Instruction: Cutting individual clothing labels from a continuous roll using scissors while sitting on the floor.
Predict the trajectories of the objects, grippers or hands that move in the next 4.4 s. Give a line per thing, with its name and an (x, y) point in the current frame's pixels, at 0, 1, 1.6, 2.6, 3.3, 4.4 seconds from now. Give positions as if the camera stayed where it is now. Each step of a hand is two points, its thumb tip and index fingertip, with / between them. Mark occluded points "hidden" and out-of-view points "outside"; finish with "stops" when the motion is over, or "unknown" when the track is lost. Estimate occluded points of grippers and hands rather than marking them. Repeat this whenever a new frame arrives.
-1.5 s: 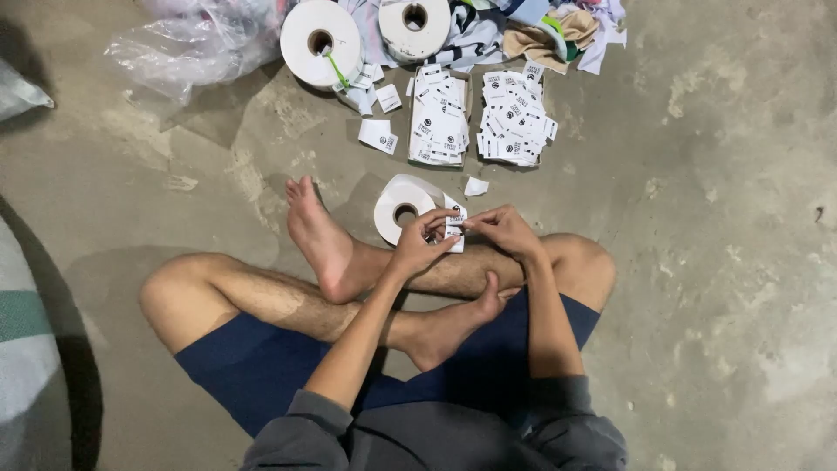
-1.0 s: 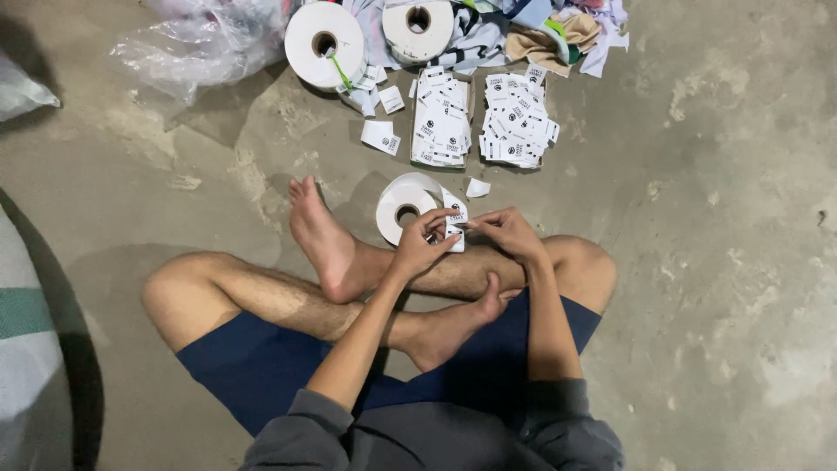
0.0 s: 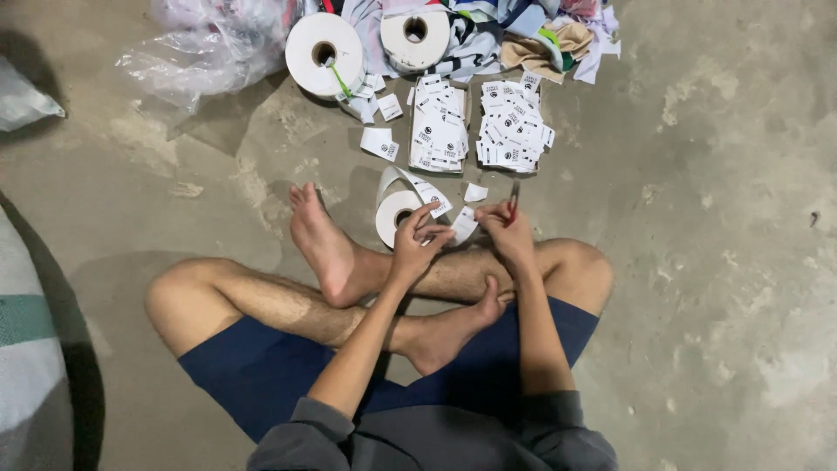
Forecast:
red thread snips: (513, 205) (483, 161) (476, 183) (655, 203) (516, 212) (557, 244)
white label roll: (405, 218) (404, 213) (406, 218) (408, 198) (411, 193) (413, 204)
left hand: (449, 234)/(437, 206) (432, 234)/(432, 222) (403, 220)/(366, 191) (413, 223)/(427, 190) (449, 228)/(455, 188) (474, 258)/(455, 219)
right hand: (480, 214)/(495, 220) (460, 155)/(463, 172) (440, 207)/(472, 209) (648, 210)/(641, 202) (483, 229)/(509, 231) (492, 243)/(524, 259)

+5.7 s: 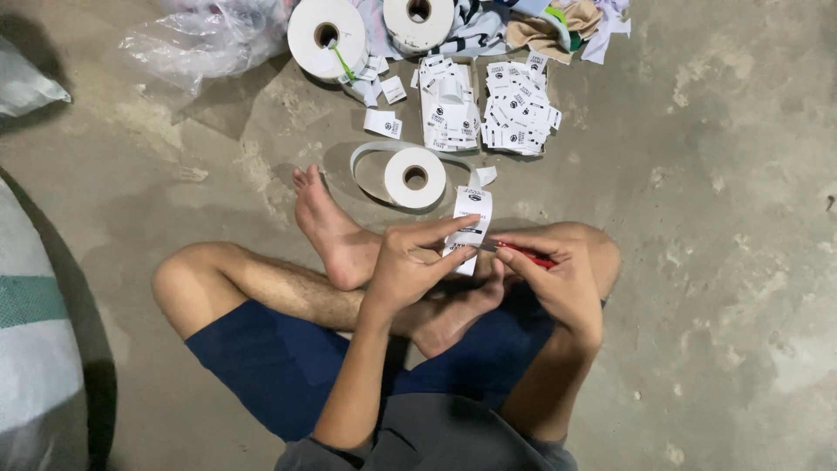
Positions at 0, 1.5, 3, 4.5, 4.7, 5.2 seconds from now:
red thread snips: (517, 251) (524, 257) (587, 183) (453, 158) (457, 162) (476, 160)
tray heaped with cut labels: (518, 107) (518, 107) (518, 107) (514, 123) (515, 121) (519, 129)
cut white clothing label: (471, 213) (482, 222) (524, 182) hidden hidden hidden
left hand: (469, 253)/(473, 213) (478, 262)/(486, 222) (459, 233)/(463, 197) (406, 193)/(413, 188) (411, 196)/(417, 192) (421, 201)/(427, 200)
right hand: (505, 252)/(495, 236) (504, 255)/(493, 243) (530, 187)/(555, 209) (465, 170)/(467, 154) (467, 175)/(469, 148) (482, 174)/(489, 154)

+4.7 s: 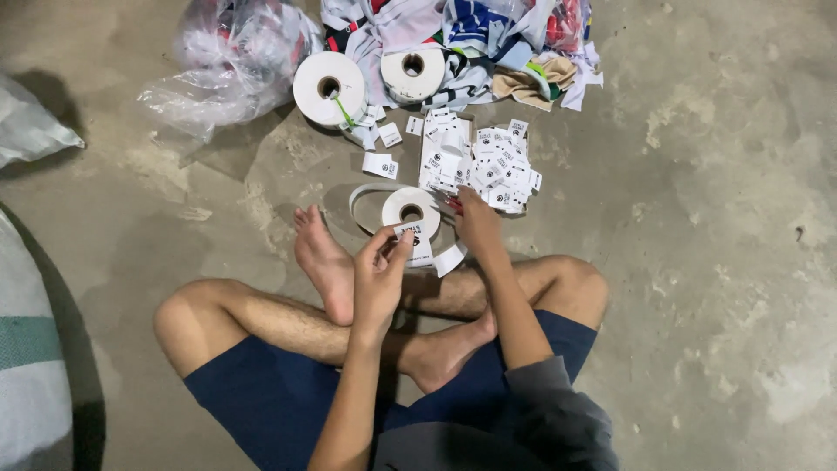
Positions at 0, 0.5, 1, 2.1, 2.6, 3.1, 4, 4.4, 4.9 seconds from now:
red thread snips: (450, 203) (468, 201) (493, 256) (513, 261) (517, 285) (514, 297) (514, 300) (513, 300) (521, 303)
left hand: (409, 238)/(414, 234) (418, 242)/(424, 241) (441, 255)/(431, 245) (463, 285)/(463, 247) (454, 276)/(450, 246) (466, 295)/(469, 265) (468, 305)/(474, 271) stops
right hand: (460, 215)/(461, 190) (474, 214)/(480, 195) (459, 272)/(471, 274) (516, 267)/(506, 278) (509, 285)/(500, 267) (501, 297)/(493, 280) stops

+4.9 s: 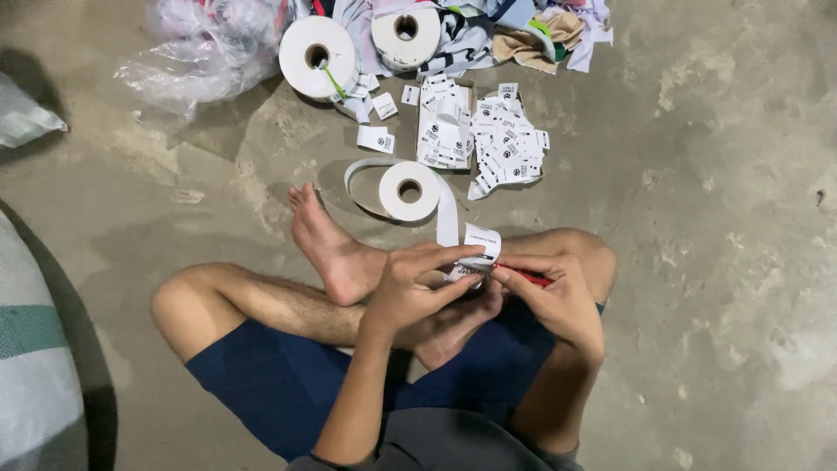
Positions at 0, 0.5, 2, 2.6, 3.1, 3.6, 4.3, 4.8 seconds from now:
red thread snips: (523, 275) (524, 276) (550, 218) (499, 121) (482, 221) (564, 223) (551, 221) (518, 269)
cut white clothing label: (481, 243) (479, 246) (469, 220) (478, 126) hidden hidden hidden hidden
left hand: (471, 279)/(479, 245) (472, 281)/(478, 245) (466, 279)/(470, 231) (416, 227)/(408, 205) (426, 223)/(418, 213) (464, 250)/(460, 231) (471, 271)/(473, 248) (461, 268)/(463, 240)
right hand: (501, 273)/(491, 257) (501, 274)/(490, 259) (547, 229)/(527, 244) (475, 135)/(496, 144) (449, 238)/(476, 243) (496, 216)/(537, 244) (536, 229)/(519, 236) (514, 273)/(508, 262)

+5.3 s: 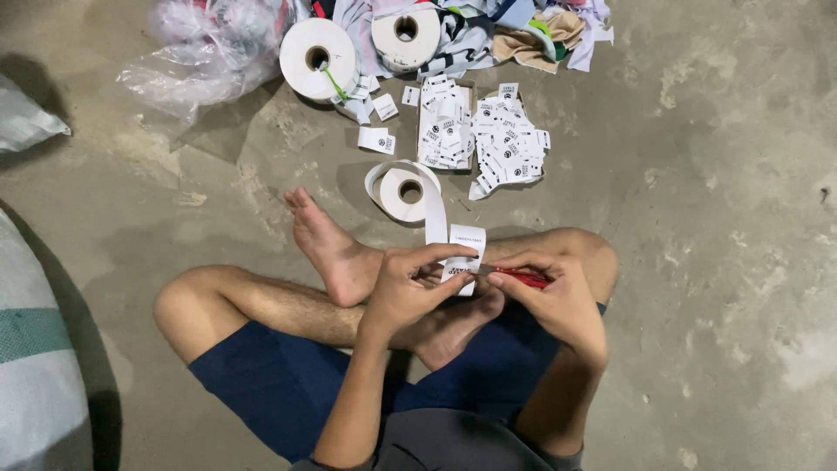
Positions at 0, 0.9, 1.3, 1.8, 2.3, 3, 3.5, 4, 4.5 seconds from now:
red thread snips: (513, 275) (512, 277) (515, 280) (514, 280) (515, 281) (579, 206) (482, 120) (549, 243) (557, 244)
cut white clothing label: (466, 242) (474, 250) (478, 252) (478, 251) (478, 254) (510, 206) hidden hidden hidden
left hand: (466, 276)/(470, 250) (473, 284)/(478, 257) (475, 288)/(480, 261) (475, 290)/(481, 260) (476, 292)/(484, 259) (473, 272)/(479, 236) (432, 239)/(414, 198) (452, 248)/(417, 189) (473, 275)/(473, 244)
right hand: (497, 279)/(495, 268) (496, 281)/(491, 271) (492, 282)/(487, 275) (492, 281)/(489, 275) (490, 283)/(489, 280) (515, 212)/(550, 227) (463, 129)/(475, 133) (481, 241)/(521, 258) (487, 252)/(528, 268)

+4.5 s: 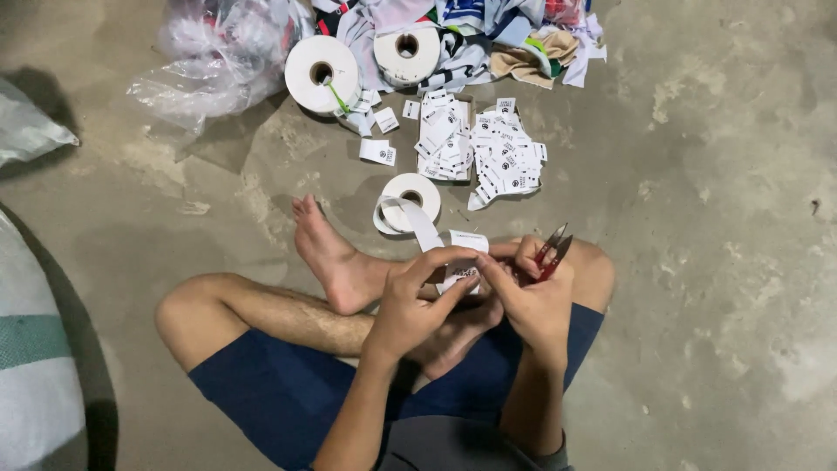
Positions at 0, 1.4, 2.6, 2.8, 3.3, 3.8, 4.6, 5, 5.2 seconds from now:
red thread snips: (552, 253) (520, 282) (519, 292) stops
left hand: (470, 282)/(470, 252) (465, 280)/(469, 242) (470, 297)/(477, 264) (468, 299)/(477, 264) (470, 301)/(480, 266) (472, 304)/(482, 269) (466, 302)/(476, 263) (473, 309)/(488, 272) (471, 302)/(483, 263)
right hand: (485, 260)/(525, 275) (515, 288)/(512, 271) (506, 294)/(499, 285) (505, 294)/(499, 286) (507, 296)/(500, 289) (504, 298)/(498, 292) (510, 300)/(505, 291) (501, 301)/(498, 295) (516, 294)/(511, 290)

